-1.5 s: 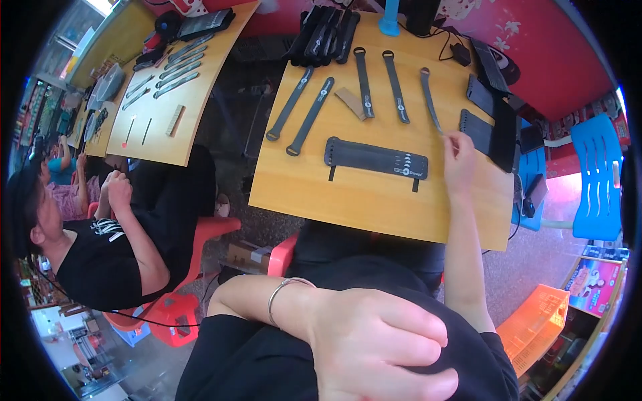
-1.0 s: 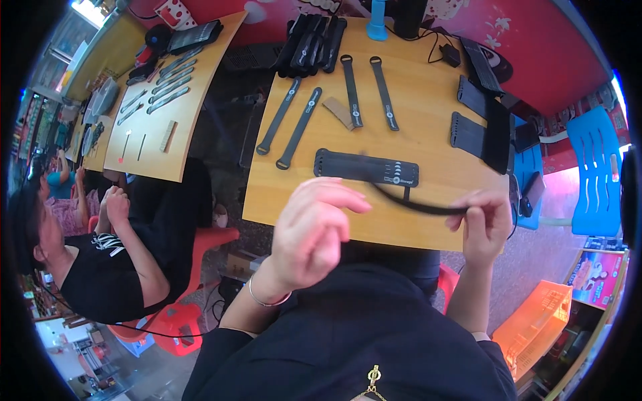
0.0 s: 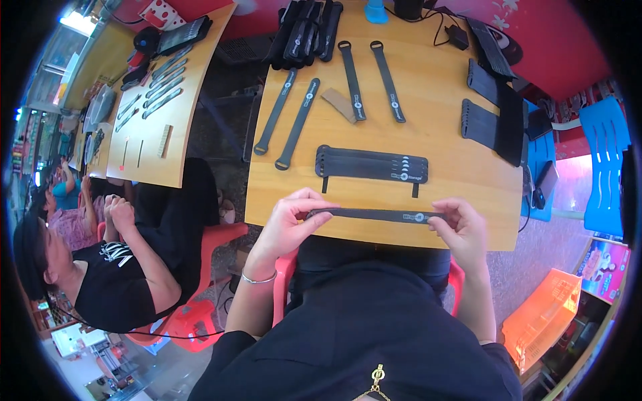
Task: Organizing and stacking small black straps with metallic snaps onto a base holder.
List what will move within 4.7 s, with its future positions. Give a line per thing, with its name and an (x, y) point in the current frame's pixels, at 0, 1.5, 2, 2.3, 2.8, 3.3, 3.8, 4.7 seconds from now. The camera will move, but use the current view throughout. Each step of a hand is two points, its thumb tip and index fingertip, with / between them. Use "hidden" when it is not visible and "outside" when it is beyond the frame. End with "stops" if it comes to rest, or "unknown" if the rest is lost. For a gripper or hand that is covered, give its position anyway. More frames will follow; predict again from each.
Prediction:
black strap with white logo: (375, 215) (373, 181) stops
left hand: (331, 214)/(338, 207) (319, 173)/(315, 170) stops
right hand: (435, 217)/(436, 204) (432, 188)/(441, 175) (431, 184)/(441, 173) (430, 184)/(438, 173) (429, 182)/(437, 174) (429, 182)/(437, 175) (427, 183)/(435, 177) (425, 183)/(433, 178)

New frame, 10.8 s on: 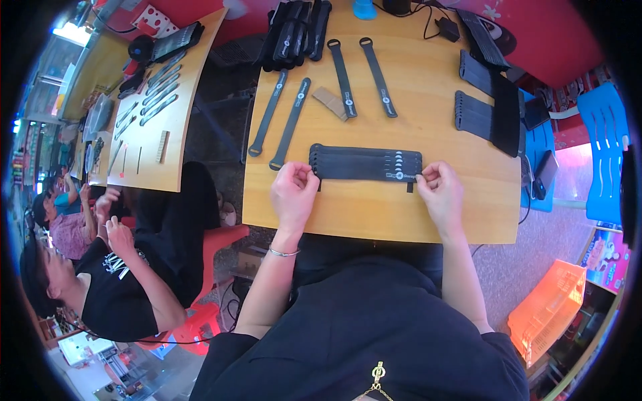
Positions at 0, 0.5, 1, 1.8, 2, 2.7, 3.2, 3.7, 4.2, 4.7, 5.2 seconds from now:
black strap with white logo: (378, 76) (378, 76) (378, 76) (378, 76) (378, 76) (378, 76) (378, 76) (378, 76) (378, 76) (374, 200) (376, 207)
left hand: (315, 171)/(311, 168) (348, 195)/(345, 167) (370, 209)/(358, 164) (355, 202)/(350, 187) (348, 198)/(345, 187) (377, 97)/(383, 70) unknown
right hand: (423, 175)/(430, 173) (418, 181)/(423, 168) (372, 214)/(389, 176) (438, 181)/(434, 183) (438, 180)/(437, 179) (440, 183)/(443, 175) (465, 113)/(473, 99) (402, 125)/(408, 102) (403, 102)/(410, 91) (428, 206)/(428, 197) (424, 207)/(428, 193)

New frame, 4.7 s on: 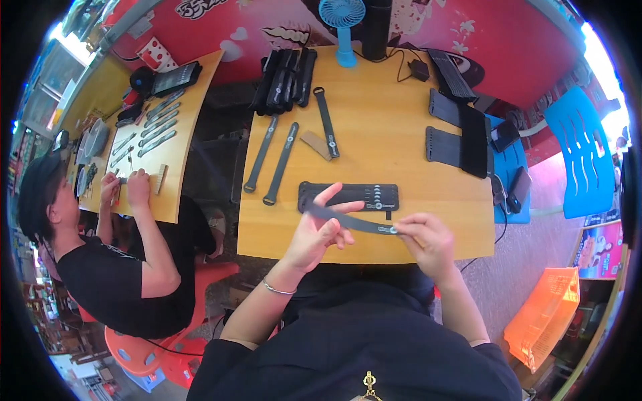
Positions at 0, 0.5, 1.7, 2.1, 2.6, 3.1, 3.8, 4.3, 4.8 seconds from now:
black strap with white logo: (357, 224) (359, 232) (351, 209) stops
left hand: (335, 214)/(345, 187) (317, 229)/(321, 220) (304, 214)/(302, 209) stops
right hand: (405, 228)/(404, 220) (403, 231)/(405, 218) (405, 213)/(410, 208) stops

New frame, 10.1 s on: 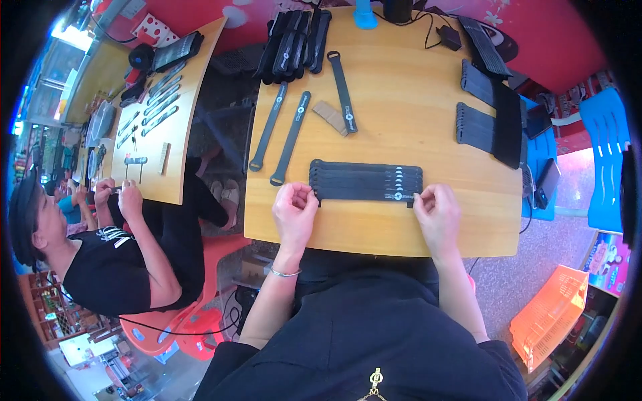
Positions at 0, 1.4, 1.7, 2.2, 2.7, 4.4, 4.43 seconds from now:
black strap with white logo: (342, 91) (342, 91) (342, 91) (342, 91) (342, 91) (377, 90) (379, 92)
left hand: (314, 191)/(310, 188) (364, 232)/(363, 197) (364, 234)/(360, 197) (367, 237)/(363, 197) (368, 235)/(358, 187) (356, 141)/(346, 109) (358, 138)/(344, 106)
right hand: (422, 194)/(429, 195) (359, 243)/(368, 199) (374, 239)/(386, 195) (407, 234)/(419, 195) (363, 243)/(372, 195) (394, 99)/(391, 93) (402, 101)/(398, 94)

